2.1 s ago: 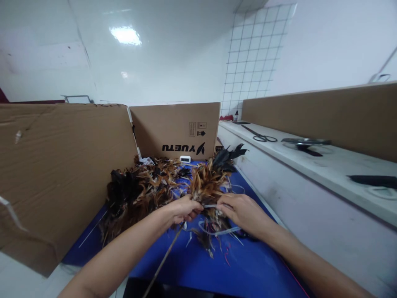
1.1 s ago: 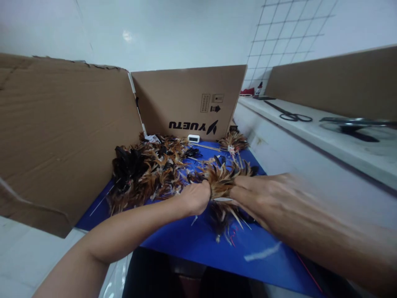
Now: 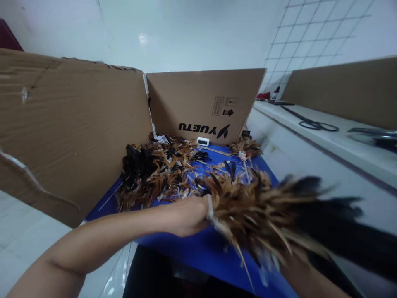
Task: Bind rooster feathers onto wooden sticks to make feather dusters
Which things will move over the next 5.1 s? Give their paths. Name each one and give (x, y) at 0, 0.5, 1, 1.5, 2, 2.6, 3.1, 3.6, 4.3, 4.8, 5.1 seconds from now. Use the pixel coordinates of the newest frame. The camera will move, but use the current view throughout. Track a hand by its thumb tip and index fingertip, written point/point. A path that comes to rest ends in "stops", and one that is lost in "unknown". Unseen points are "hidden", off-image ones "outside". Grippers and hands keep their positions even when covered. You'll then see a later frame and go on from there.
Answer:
feather duster on wooden stick: (226, 195) (219, 187) (224, 194) (233, 226) (246, 239) (218, 180) (194, 157) (186, 151) (175, 149) (186, 153) (188, 157)
white plastic binding string: (223, 214) (216, 223) (215, 228) (224, 217) (227, 198) (208, 198) (215, 182) (206, 187) (196, 170) (192, 171) (189, 177)
small strand of feather scraps: hidden hidden hidden hidden hidden (216, 260) (216, 260) (208, 246) (212, 232) stops

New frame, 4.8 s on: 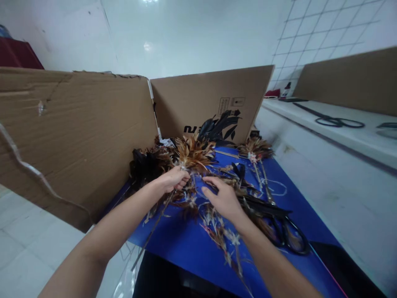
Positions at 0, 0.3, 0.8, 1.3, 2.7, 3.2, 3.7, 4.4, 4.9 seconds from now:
feather duster on wooden stick: (191, 157) (194, 161) (201, 169) (212, 173) (243, 221) (219, 181) (221, 179) (227, 178) (226, 176)
white plastic binding string: (198, 175) (195, 181) (197, 187) (202, 188) hidden (204, 196) (209, 195) (215, 193) (216, 193)
left hand: (190, 180)/(184, 175) (192, 185)/(187, 182) (196, 188)/(197, 189) (198, 191)/(198, 185) (208, 214)/(211, 210) (203, 199)/(203, 196) (209, 199)/(210, 195) (216, 198)/(215, 194) (217, 193)/(218, 197)
right hand: (207, 188)/(203, 183) (198, 183)/(194, 186) (202, 192)/(196, 192) (206, 192)/(201, 194) unknown

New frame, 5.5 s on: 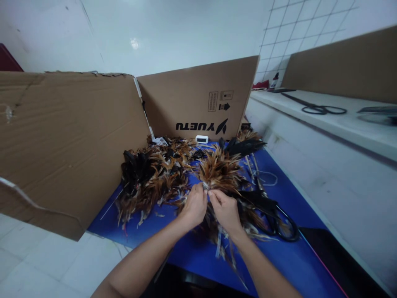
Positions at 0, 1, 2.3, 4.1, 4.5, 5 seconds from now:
feather duster on wooden stick: (216, 172) (222, 172) (232, 170) (215, 176) (206, 173) (204, 171)
white plastic binding string: (207, 189) (210, 187) (218, 183) hidden (208, 193) (228, 203)
left hand: (204, 190)/(206, 187) (204, 193)/(208, 182) (217, 189)/(217, 182) (210, 187)/(209, 198) (203, 183)/(202, 192) (200, 182)/(199, 191)
right hand: (210, 192)/(206, 196) (211, 191)/(208, 197) (219, 185)/(216, 192) unknown

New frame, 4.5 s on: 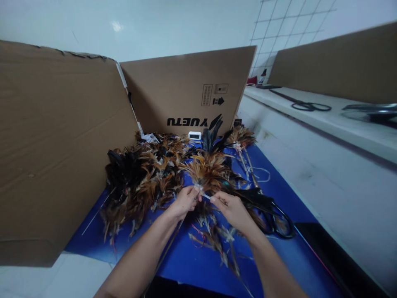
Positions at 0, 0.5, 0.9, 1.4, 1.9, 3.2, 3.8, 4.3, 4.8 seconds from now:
feather duster on wooden stick: (205, 174) (202, 172) (213, 181) (215, 181) (200, 165) (216, 181) (212, 184) stops
white plastic binding string: (207, 196) (228, 206) (221, 214) (223, 214) (213, 196) (223, 203) (225, 210) (226, 215) (230, 215)
left hand: (202, 186)/(201, 195) (199, 185)/(197, 195) (209, 193)/(207, 204) (208, 193)/(207, 206) (196, 182)/(195, 190) (208, 195)/(206, 206) (206, 199)/(208, 206) (205, 195)/(205, 205) (206, 195)/(205, 205)
right hand: (213, 198)/(214, 206) (256, 222)/(258, 231) (240, 223)/(230, 215) (235, 193)/(233, 186) (266, 196)/(263, 192) (233, 199)/(232, 200) unknown

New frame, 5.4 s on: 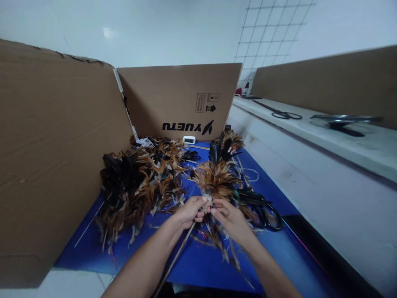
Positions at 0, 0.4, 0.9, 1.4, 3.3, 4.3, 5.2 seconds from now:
feather duster on wooden stick: (213, 182) (214, 181) (213, 181) (215, 182) (222, 179) (217, 184) (213, 187)
left hand: (209, 196)/(209, 206) (210, 196)/(209, 205) (210, 196)/(209, 205) (211, 199)/(210, 208) (212, 199)/(213, 205) (206, 190)/(206, 197) (209, 199)/(211, 199)
right hand: (212, 209)/(210, 203) (213, 202)/(211, 209) (214, 203)/(211, 210) (212, 201)/(213, 209) (217, 194)/(218, 202) (213, 198)/(218, 209) (210, 203)/(220, 211)

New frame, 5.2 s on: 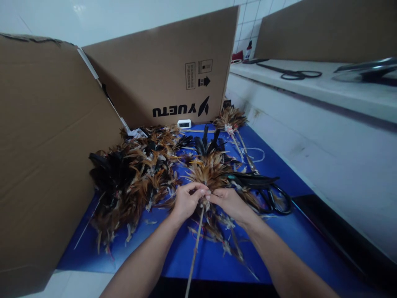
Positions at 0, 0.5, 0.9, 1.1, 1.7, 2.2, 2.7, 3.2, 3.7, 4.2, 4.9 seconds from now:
white plastic binding string: (205, 198) (206, 200) (207, 200) (206, 200) (201, 209) (200, 208) (202, 207) (211, 203) (207, 197) (208, 196) (206, 193)
left hand: (205, 190)/(207, 190) (206, 193)/(210, 194) (208, 194)/(211, 194) (207, 193)/(207, 202) (205, 194)/(208, 196) (206, 193)/(208, 197) (205, 190)/(203, 193) (207, 192)/(200, 193) (205, 196)/(206, 199) (206, 198)/(208, 200) (204, 197)/(207, 197)
right hand: (205, 194)/(218, 202) (213, 198)/(214, 204) (209, 190)/(215, 200) (207, 190)/(211, 199) (211, 192)/(203, 185) (211, 187)/(206, 193) (212, 192)/(208, 196) (208, 197)/(206, 201) (210, 190)/(204, 189) stops

